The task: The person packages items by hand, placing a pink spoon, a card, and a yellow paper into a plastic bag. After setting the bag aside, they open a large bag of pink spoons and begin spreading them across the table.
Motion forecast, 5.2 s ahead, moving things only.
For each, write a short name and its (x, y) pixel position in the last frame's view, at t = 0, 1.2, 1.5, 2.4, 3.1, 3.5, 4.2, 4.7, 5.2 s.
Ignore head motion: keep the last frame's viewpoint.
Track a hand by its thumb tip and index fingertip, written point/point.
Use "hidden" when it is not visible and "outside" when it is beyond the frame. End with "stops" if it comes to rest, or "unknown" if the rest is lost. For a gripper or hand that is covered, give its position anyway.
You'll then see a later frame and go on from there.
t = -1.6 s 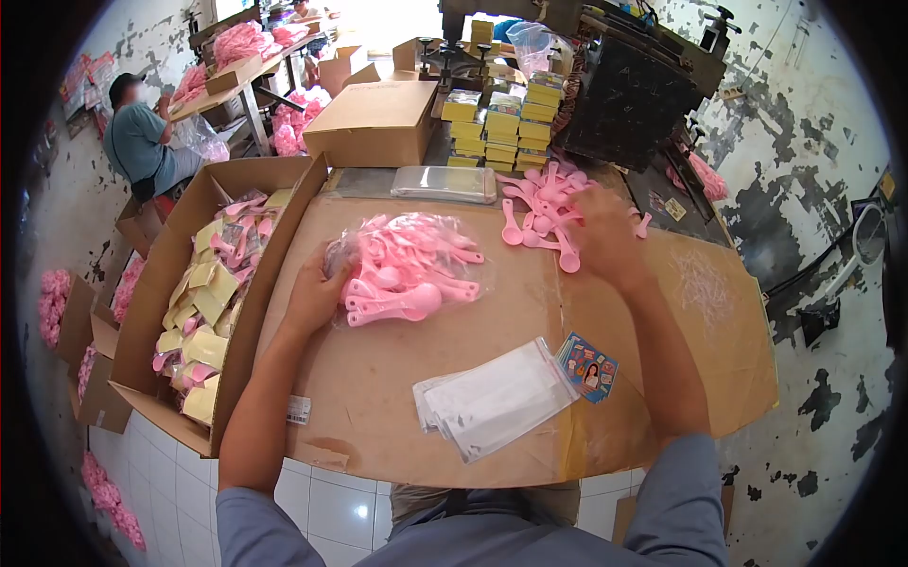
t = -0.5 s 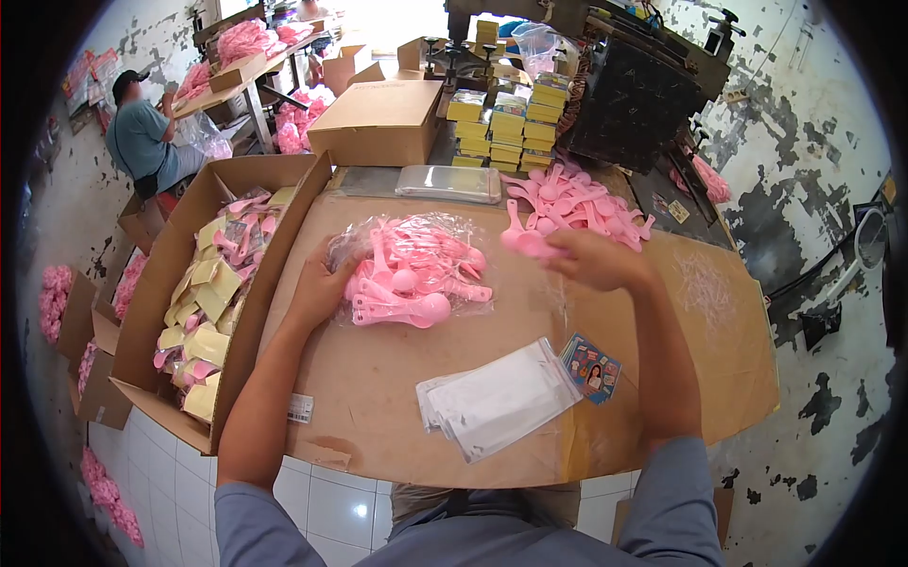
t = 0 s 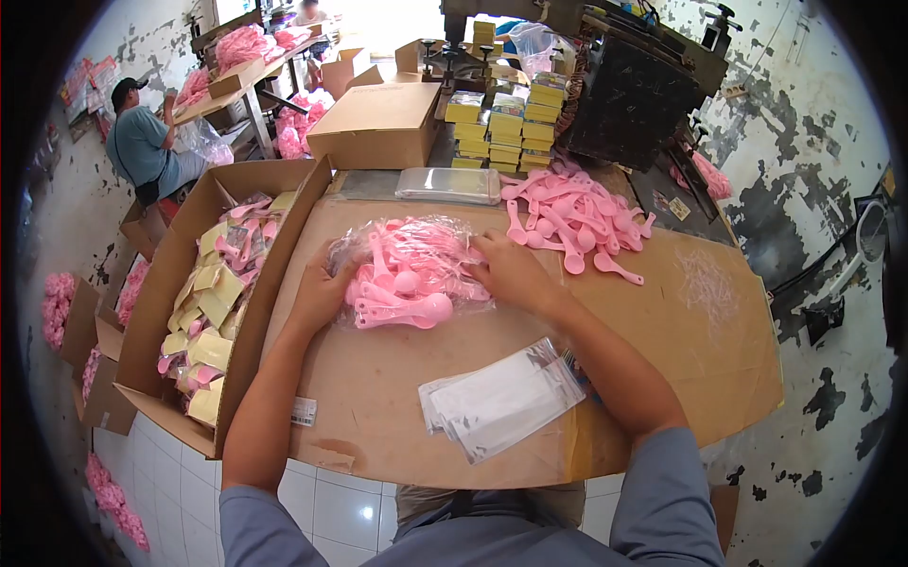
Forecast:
right hand: (467, 268)/(471, 253) (512, 260)/(520, 250) (570, 220)/(582, 194) (574, 213)/(576, 195) (545, 262)/(541, 255) (514, 261)/(505, 247) (455, 259)/(458, 259) (510, 254)/(505, 247) (495, 300)/(489, 277)

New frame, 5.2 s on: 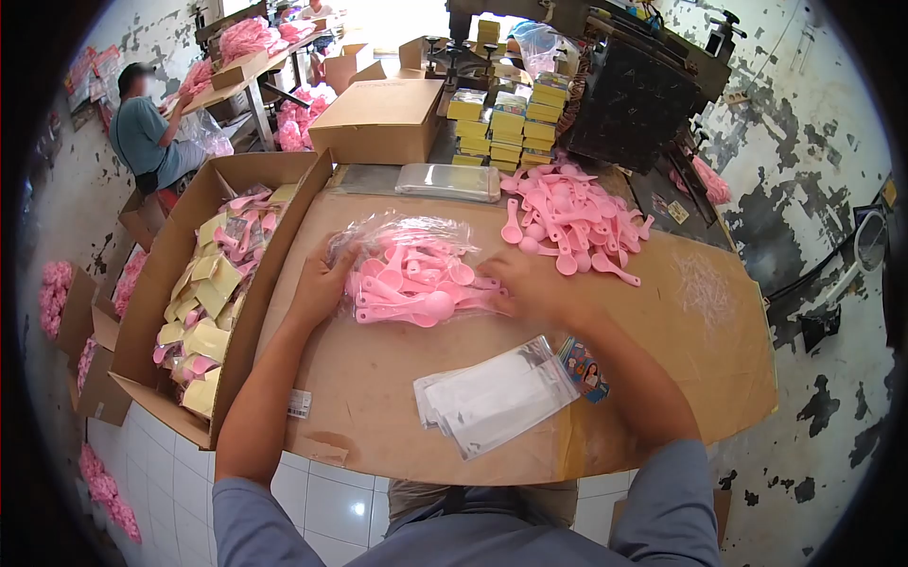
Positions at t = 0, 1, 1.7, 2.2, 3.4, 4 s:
right hand: (492, 296)/(487, 274) (495, 305)/(493, 284) (588, 198)/(596, 185) (460, 285)/(460, 282) (451, 266)/(457, 265) (459, 257)/(473, 256)

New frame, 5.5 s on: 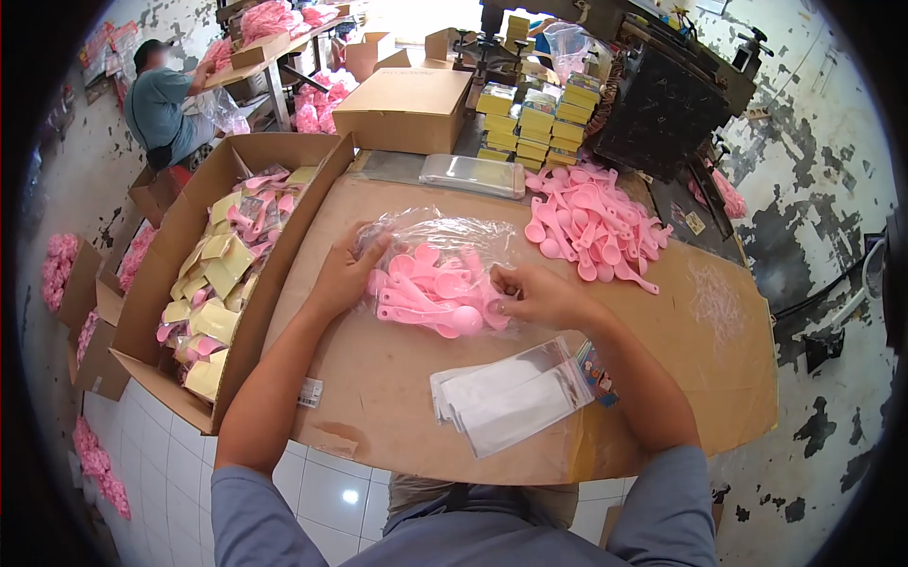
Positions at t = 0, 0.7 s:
handful of pink spoons: (491, 299) (525, 275)
right hand: (490, 312)/(499, 300) (554, 287)/(554, 274)

